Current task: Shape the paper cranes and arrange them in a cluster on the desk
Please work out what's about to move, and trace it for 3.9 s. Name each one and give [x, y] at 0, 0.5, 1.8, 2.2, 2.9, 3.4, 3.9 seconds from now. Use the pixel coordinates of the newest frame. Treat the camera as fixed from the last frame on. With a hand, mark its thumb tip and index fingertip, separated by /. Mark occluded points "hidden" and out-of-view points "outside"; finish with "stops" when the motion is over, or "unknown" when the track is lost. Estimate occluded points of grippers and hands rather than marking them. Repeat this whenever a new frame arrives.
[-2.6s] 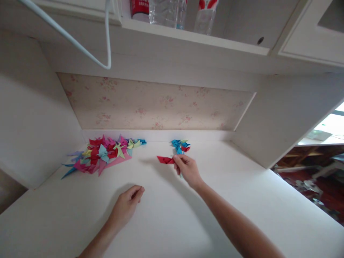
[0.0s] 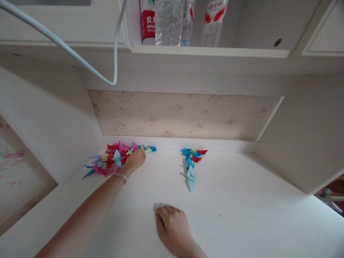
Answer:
light green paper crane: [147, 151] hidden [166, 193] [167, 192] [167, 196] stops
left hand: [144, 156]/[145, 157] [149, 151]/[149, 152] [160, 198]/[161, 195] [161, 199]/[162, 195] [163, 201]/[164, 196] [160, 200]/[160, 195] [160, 200]/[159, 194]
right hand: [160, 216]/[157, 220] [160, 217]/[156, 218] [172, 194]/[171, 198] [175, 195]/[175, 200] [175, 193]/[170, 197] [175, 195]/[172, 201] [177, 194]/[174, 197]

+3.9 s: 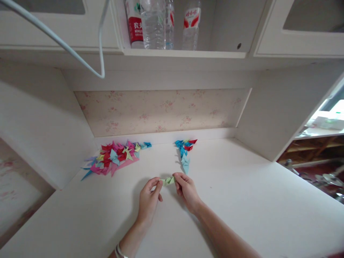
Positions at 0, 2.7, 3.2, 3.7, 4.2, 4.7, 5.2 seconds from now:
light green paper crane: [169, 181] [196, 143] stops
pale blue paper crane: [143, 146] [143, 146] [143, 146] [143, 146] [143, 146] [144, 149] [155, 162]
left hand: [162, 181]/[160, 178] [193, 139]/[194, 141] [159, 180]/[158, 183] [154, 187]/[154, 189] [156, 191]/[156, 190] [156, 190]/[158, 190] [152, 179]/[154, 181]

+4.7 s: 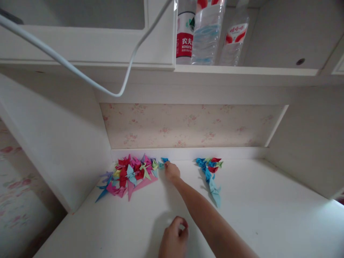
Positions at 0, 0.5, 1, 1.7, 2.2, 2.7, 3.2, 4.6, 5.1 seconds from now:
pale blue paper crane: [162, 166] [180, 187] [197, 226] [194, 225] [198, 229] [197, 227] [197, 228] hidden [222, 170]
left hand: [184, 230]/[188, 230] [181, 216]/[182, 216] [192, 228]/[192, 237] [189, 233]/[192, 239] [194, 236]/[196, 244] [192, 232]/[192, 230] [194, 235]/[194, 234] [195, 239]/[196, 252] [194, 239]/[196, 253]
right hand: [167, 166]/[165, 166] [189, 193]/[186, 193] [210, 228]/[204, 218] [208, 234]/[202, 238] [209, 233]/[204, 239] [210, 231]/[204, 234] [211, 227]/[204, 228] unknown

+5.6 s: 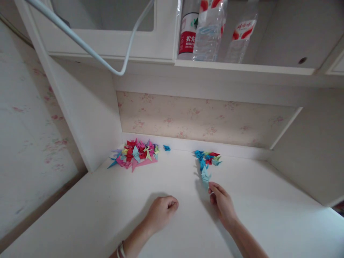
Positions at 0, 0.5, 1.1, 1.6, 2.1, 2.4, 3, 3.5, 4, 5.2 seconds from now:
pale blue paper crane: [136, 154] [136, 154] [136, 154] [135, 149] [182, 188] [192, 195] stops
left hand: [177, 204]/[179, 209] [161, 181]/[162, 185] [134, 154]/[133, 156] [130, 150]/[132, 153] [174, 185]/[176, 189] [185, 193]/[188, 197] [190, 197]/[190, 199] [189, 198]/[191, 201] [191, 197]/[190, 198] [193, 199]/[190, 196]
right hand: [209, 184]/[208, 185] [186, 204]/[182, 207] [185, 205]/[181, 208] [185, 204]/[182, 207] [202, 194]/[195, 188] [201, 198]/[193, 195] [200, 197]/[193, 196] [198, 196]/[192, 196] [199, 198]/[192, 198] [200, 198]/[195, 199]

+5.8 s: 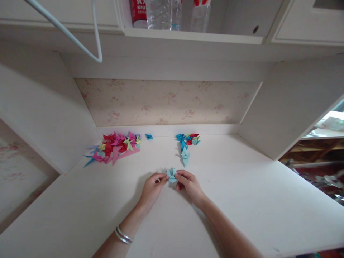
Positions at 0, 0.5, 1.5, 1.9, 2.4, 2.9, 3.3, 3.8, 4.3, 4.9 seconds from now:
pale blue paper crane: [171, 175] [172, 174] [183, 153] [197, 143] [192, 147] [190, 148] stops
bright blue paper crane: [149, 136] [149, 136] [149, 136] [149, 136] [149, 136] [149, 136] [149, 136] [149, 136] [150, 143] [153, 153]
left hand: [168, 176]/[169, 176] [162, 170]/[163, 170] [181, 148]/[179, 151] [198, 140]/[195, 141] [195, 142]/[192, 143] [190, 137]/[189, 140] [157, 168]/[153, 177] [150, 178]/[142, 187] [152, 178]/[142, 187] [151, 175]/[146, 186]
right hand: [175, 173]/[173, 176] [176, 173]/[175, 175] [192, 162]/[187, 161] [177, 172]/[173, 175] [176, 173]/[172, 175] [177, 173]/[172, 176] [174, 176]/[171, 181] [156, 158]/[155, 161] unknown

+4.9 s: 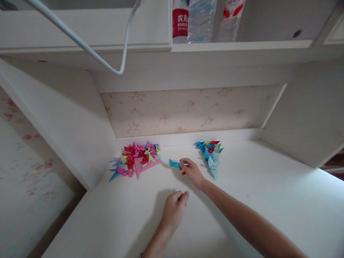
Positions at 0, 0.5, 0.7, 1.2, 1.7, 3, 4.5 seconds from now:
bright blue paper crane: [175, 164] [194, 190] [193, 193] [192, 193] [192, 193] [189, 189] [189, 188]
left hand: [187, 193]/[183, 205] [193, 197]/[193, 204] [195, 199]/[194, 204] [194, 200]/[194, 204] [193, 198]/[194, 205] [191, 196]/[191, 203] [190, 195]/[191, 198]
right hand: [180, 163]/[179, 162] [208, 189]/[205, 187] [206, 190]/[203, 188] [206, 191]/[203, 191] [207, 191]/[202, 185] [204, 193]/[201, 198] [202, 193]/[202, 200]

